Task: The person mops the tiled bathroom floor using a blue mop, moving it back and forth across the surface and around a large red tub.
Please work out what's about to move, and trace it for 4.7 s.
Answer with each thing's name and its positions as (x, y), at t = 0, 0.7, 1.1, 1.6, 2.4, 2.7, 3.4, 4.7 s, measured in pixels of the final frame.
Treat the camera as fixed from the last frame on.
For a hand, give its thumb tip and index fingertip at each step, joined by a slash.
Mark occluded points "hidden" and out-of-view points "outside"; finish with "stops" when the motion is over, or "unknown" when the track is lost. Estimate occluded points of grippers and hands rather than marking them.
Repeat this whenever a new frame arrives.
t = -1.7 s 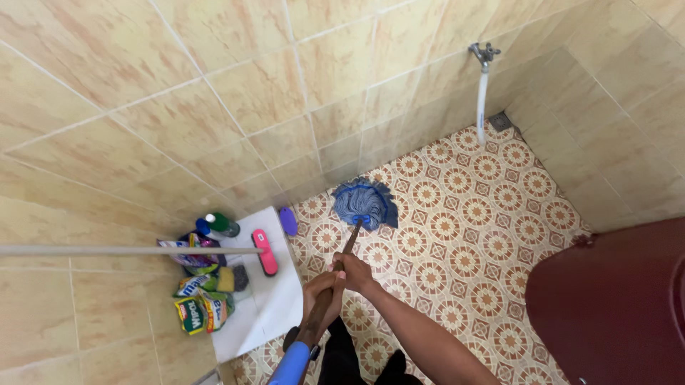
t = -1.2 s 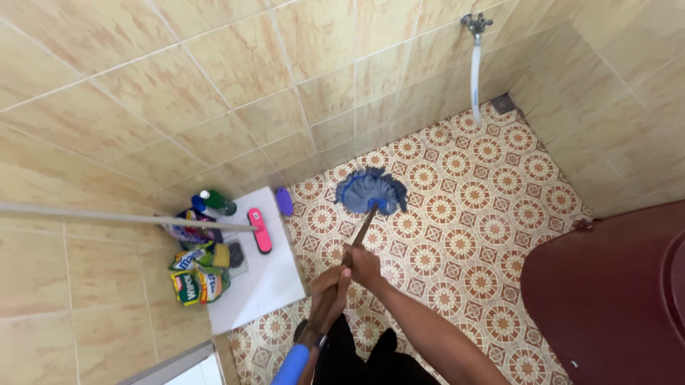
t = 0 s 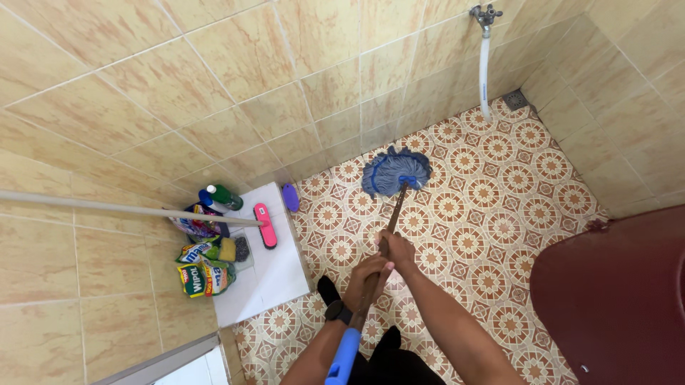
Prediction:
blue string mop with wooden handle: (393, 220) (397, 227) (396, 197) (384, 191) (422, 159) (426, 166) (444, 156) (468, 147)
left hand: (391, 263)/(390, 273) (380, 264)/(378, 275) (385, 226)/(381, 234) (360, 221)/(353, 230) (419, 194)/(415, 200) (417, 204)/(405, 210) (442, 194)/(438, 198) (468, 185)/(455, 188)
right hand: (379, 247)/(380, 240) (371, 254)/(376, 250) (377, 224)/(382, 220) (357, 219)/(364, 219) (400, 191)/(405, 183) (396, 203)/(400, 197) (412, 189)/(421, 182) (438, 181)/(446, 177)

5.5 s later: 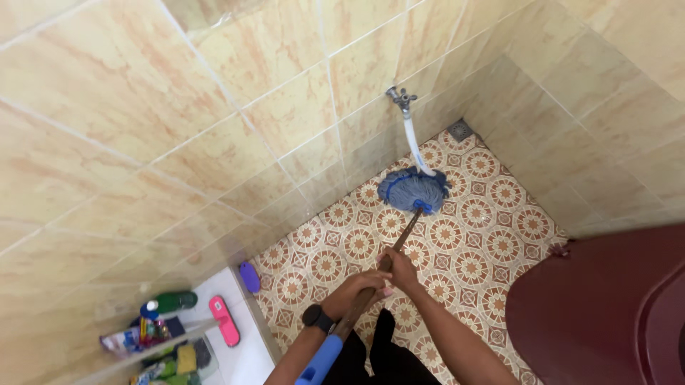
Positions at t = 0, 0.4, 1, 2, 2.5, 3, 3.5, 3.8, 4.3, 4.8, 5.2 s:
blue string mop with wooden handle: (402, 237) (401, 247) (423, 218) (454, 214) (465, 195) (475, 203) (481, 201) (487, 191) (486, 209) (499, 200) (505, 210)
left hand: (388, 295)/(383, 294) (384, 291)/(379, 288) (432, 259)/(421, 264) (463, 248)/(451, 248) (480, 239)/(470, 237) (480, 254)/(474, 248) (489, 242)/(485, 240) (498, 236)/(496, 231) (482, 249)/(469, 250) (502, 240)/(500, 241) (503, 253)/(492, 253)
right hand: (381, 261)/(381, 258) (372, 268)/(380, 260) (404, 241)/(407, 236) (422, 242)/(429, 235) (443, 218)/(445, 213) (445, 235)/(449, 230) (459, 220)/(458, 219) (467, 216)/(466, 212) (451, 235)/(456, 231) (468, 223)/(472, 220) (467, 233)/(470, 229)

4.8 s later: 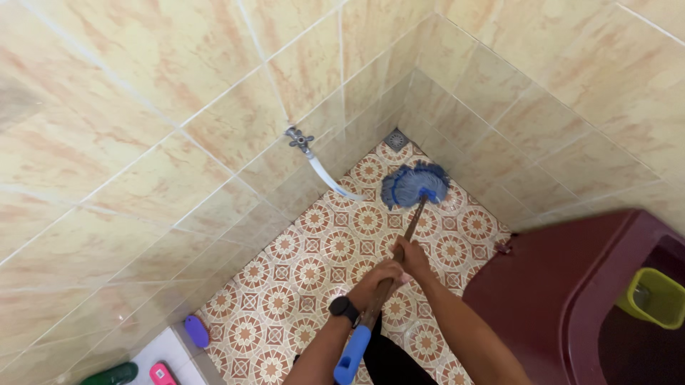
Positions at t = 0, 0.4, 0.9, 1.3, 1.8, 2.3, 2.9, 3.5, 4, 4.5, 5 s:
blue string mop with wooden handle: (410, 231) (416, 241) (414, 254) (430, 239) (425, 269) (450, 243) (455, 276) (456, 259) (422, 307) (439, 282) (468, 288)
left hand: (406, 283)/(405, 283) (407, 298)/(397, 299) (402, 308)/(393, 310) (427, 284)/(421, 284) (417, 331)/(405, 331) (452, 308)/(444, 303) (459, 337)/(441, 333) (458, 311)/(438, 311) (411, 373)/(395, 371) (436, 333)/(425, 336) (471, 343)/(450, 343)
right hand: (391, 252)/(395, 248) (391, 264)/(393, 259) (384, 273)/(388, 266) (406, 251)/(407, 249) (388, 291)/(396, 284) (419, 257)/(419, 257) (416, 289)/(421, 284) (435, 259)/(428, 265) (395, 311)/(395, 310) (418, 281)/(413, 282) (436, 292)/(430, 295)

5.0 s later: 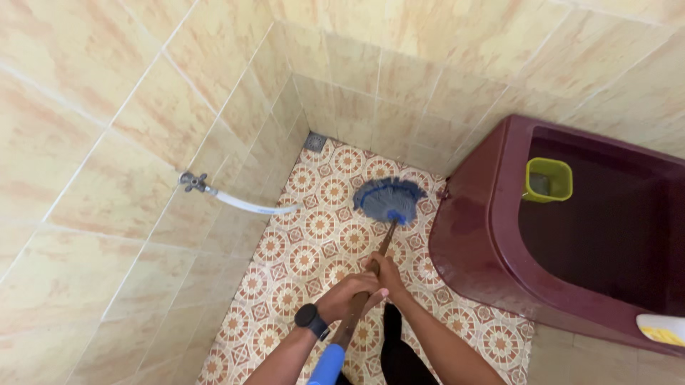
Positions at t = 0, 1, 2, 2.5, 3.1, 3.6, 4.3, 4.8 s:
blue string mop with wooden handle: (384, 246) (404, 251) (412, 234) (399, 253) (385, 248) (374, 252) (354, 246) (349, 251)
left hand: (385, 294)/(370, 303) (409, 307)/(395, 318) (422, 291)/(410, 298) (409, 307)/(402, 320) (386, 301)/(380, 312) (371, 309)/(363, 322) (354, 290)/(351, 303) (359, 307)/(356, 318)
right hand: (370, 261)/(367, 266) (386, 265)/(385, 272) (396, 258)/(396, 253) (386, 272)/(387, 275) (371, 274)/(374, 269) (359, 282)/(362, 277) (345, 266)/(344, 266) (348, 271)/(349, 275)

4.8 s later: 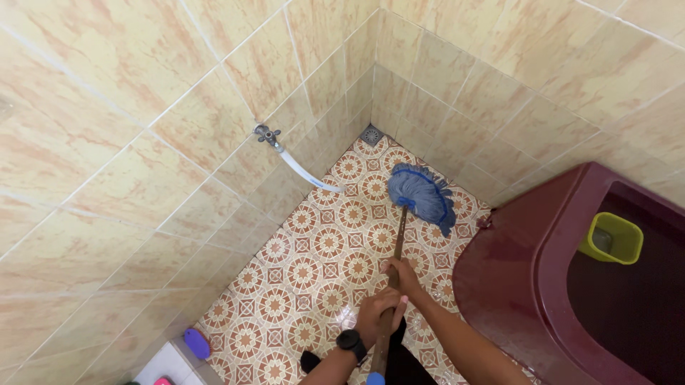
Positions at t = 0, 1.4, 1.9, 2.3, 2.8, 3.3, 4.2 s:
blue string mop with wooden handle: (399, 244) (353, 257) (359, 244) (343, 245) (326, 262) (337, 233) (314, 256)
left hand: (405, 298)/(399, 307) (330, 290)/(328, 304) (343, 298)/(347, 306) (334, 293)/(337, 303) (308, 316)/(308, 330) (336, 277)/(335, 285) (311, 294)/(316, 305)
right hand: (387, 264)/(387, 268) (337, 278)/(339, 268) (342, 263)/(346, 261) (329, 264)/(336, 264) (311, 294)/(322, 272) (341, 242)/(341, 252) (307, 277)/(309, 278)

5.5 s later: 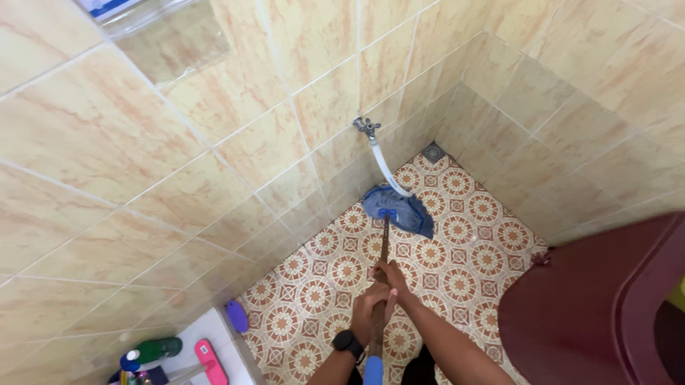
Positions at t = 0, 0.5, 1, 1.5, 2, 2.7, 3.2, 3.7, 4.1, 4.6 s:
blue string mop with wooden handle: (384, 250) (363, 276) (358, 296) (353, 319) (329, 363) (291, 375) (284, 374) (269, 366) (250, 384) (258, 361)
left hand: (393, 290)/(391, 299) (356, 318)/(355, 326) (352, 346)/(351, 356) outside outside outside outside outside outside outside
right hand: (374, 265)/(376, 262) (349, 302)/(350, 296) (342, 325)/(344, 316) (342, 335)/(341, 336) (321, 371)/(319, 371) outside outside/(283, 382) outside/(263, 383) outside (248, 377)/(254, 370)

